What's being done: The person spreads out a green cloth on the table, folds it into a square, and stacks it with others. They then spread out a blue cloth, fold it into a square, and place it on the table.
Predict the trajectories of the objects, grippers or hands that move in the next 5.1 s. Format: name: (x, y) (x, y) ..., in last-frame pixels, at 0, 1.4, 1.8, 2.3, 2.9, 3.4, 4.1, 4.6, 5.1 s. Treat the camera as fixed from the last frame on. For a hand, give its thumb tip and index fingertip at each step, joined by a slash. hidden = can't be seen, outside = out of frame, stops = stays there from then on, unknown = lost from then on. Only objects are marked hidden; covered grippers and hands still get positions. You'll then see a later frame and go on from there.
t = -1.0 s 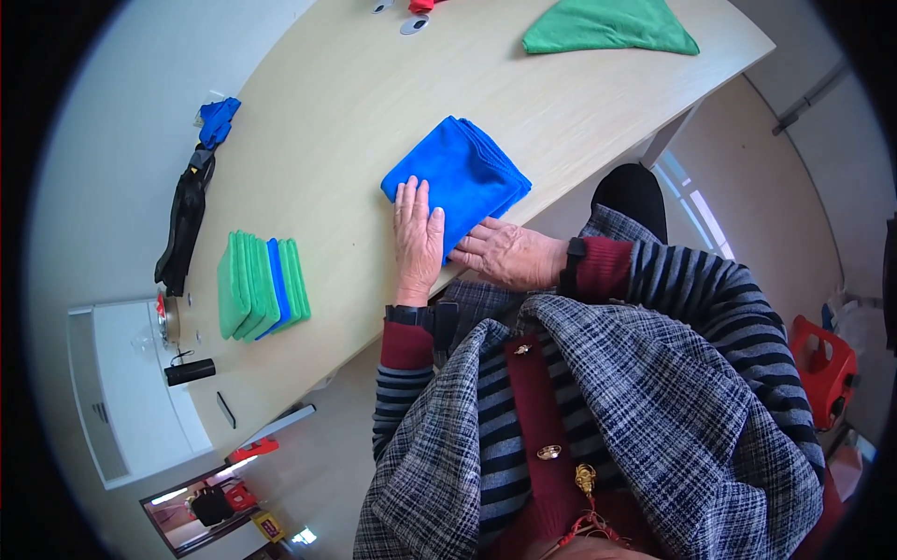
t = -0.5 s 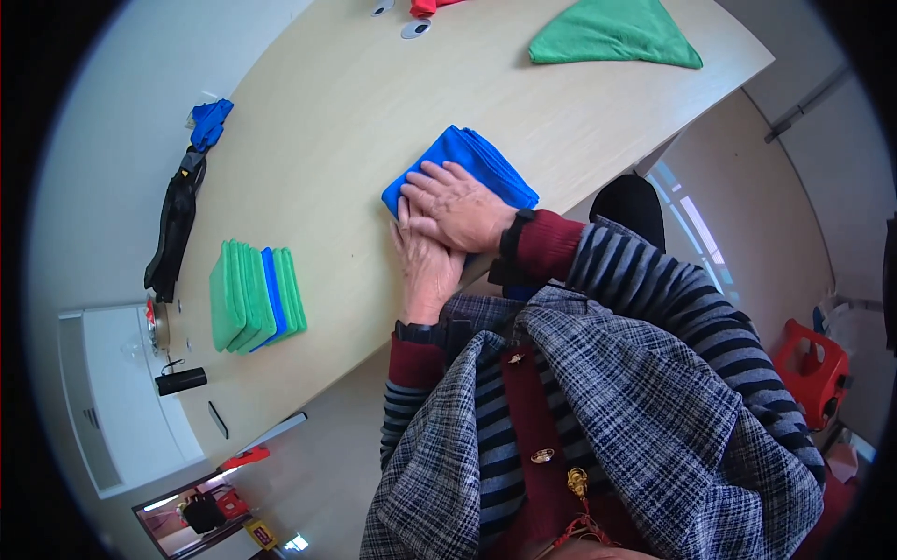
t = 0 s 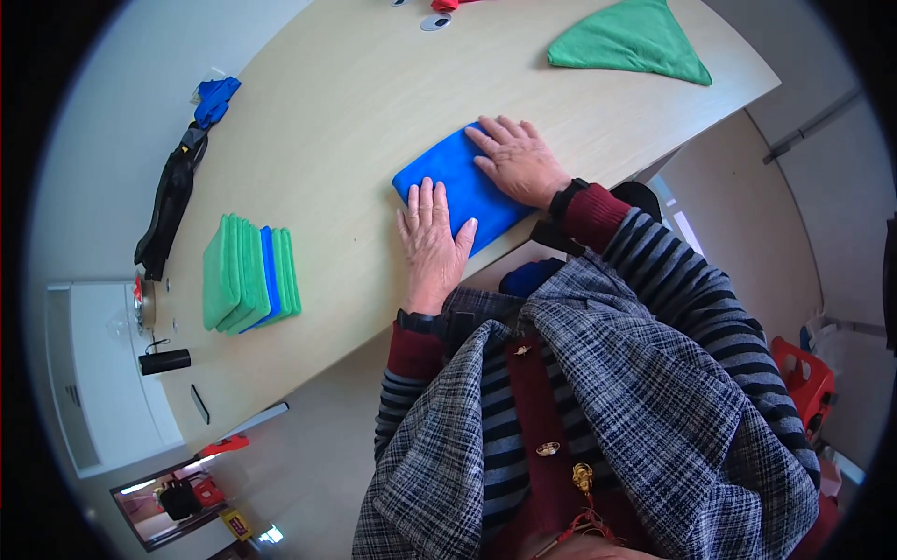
left hand: (471, 222)/(435, 183) (446, 199)/(421, 171) (463, 207)/(432, 172) (473, 239)/(460, 204) (477, 244)/(465, 209) (470, 261)/(462, 226) (444, 244)/(441, 235) (440, 219)/(428, 206) (437, 217)/(427, 205)
right hand: (478, 161)/(474, 129) (450, 186)/(438, 150) (459, 169)/(454, 138) (463, 168)/(453, 136) (464, 168)/(455, 136) (466, 167)/(455, 136) (445, 224)/(435, 187) (435, 220)/(429, 188) (433, 220)/(428, 196)

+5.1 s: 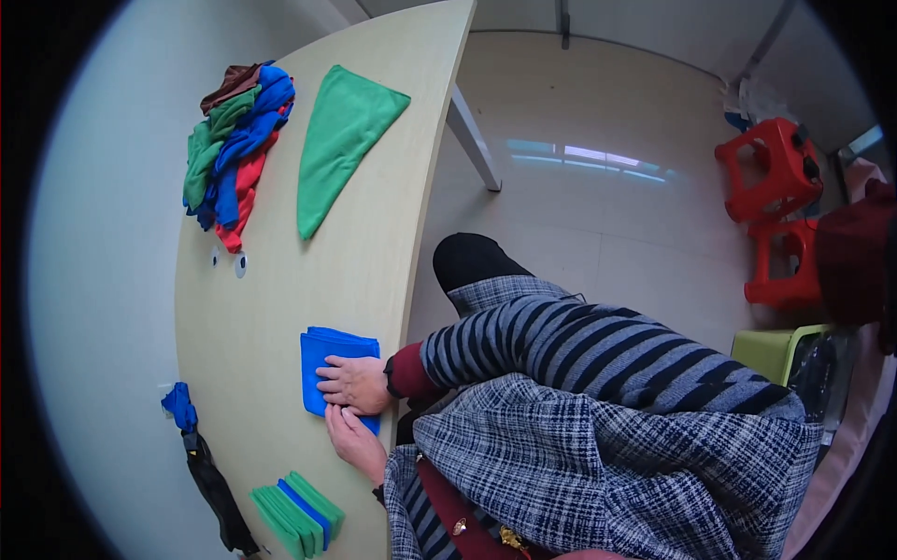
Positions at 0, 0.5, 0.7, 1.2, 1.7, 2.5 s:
left hand: (345, 411)/(336, 406) (333, 410)/(318, 405) (342, 403)/(321, 397) (338, 398)/(315, 390) unknown

